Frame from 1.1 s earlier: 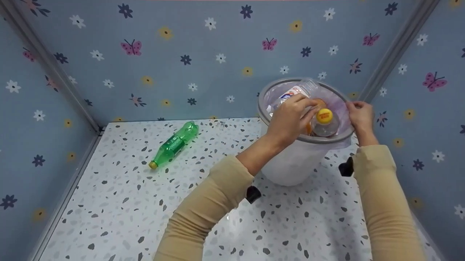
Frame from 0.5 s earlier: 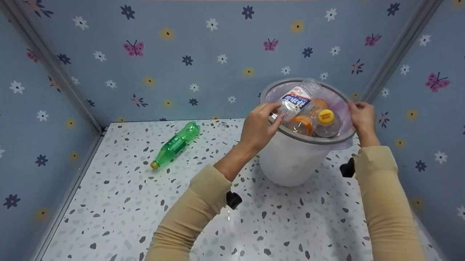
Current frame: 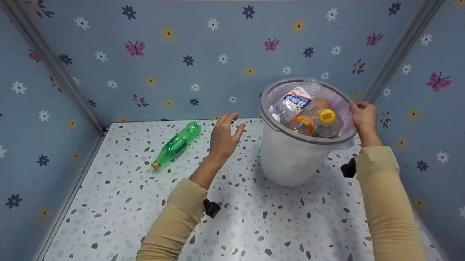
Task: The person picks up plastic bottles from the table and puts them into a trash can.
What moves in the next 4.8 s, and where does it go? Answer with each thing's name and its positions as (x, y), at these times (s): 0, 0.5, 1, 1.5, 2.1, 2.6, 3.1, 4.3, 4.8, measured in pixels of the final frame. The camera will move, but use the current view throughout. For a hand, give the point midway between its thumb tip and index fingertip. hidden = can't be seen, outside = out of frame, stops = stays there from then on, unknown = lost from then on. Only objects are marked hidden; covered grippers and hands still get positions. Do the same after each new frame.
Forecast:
green plastic bottle with yellow cap: (177, 145) (177, 145) (177, 145) (177, 145) (177, 145) (178, 143) (180, 144) (184, 138) (186, 130)
left hand: (237, 116) (207, 127) (179, 139) (160, 151) (153, 157) (156, 157) (156, 161) (163, 150) (163, 144)

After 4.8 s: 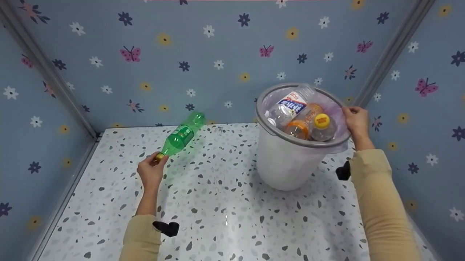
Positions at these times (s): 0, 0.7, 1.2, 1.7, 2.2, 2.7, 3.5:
green plastic bottle with yellow cap: (182, 135) (194, 114) (214, 104) (245, 96) (279, 95) (297, 102) hidden
left hand: (159, 149) (165, 135) (178, 128) (206, 118) (240, 109) (261, 107) unknown

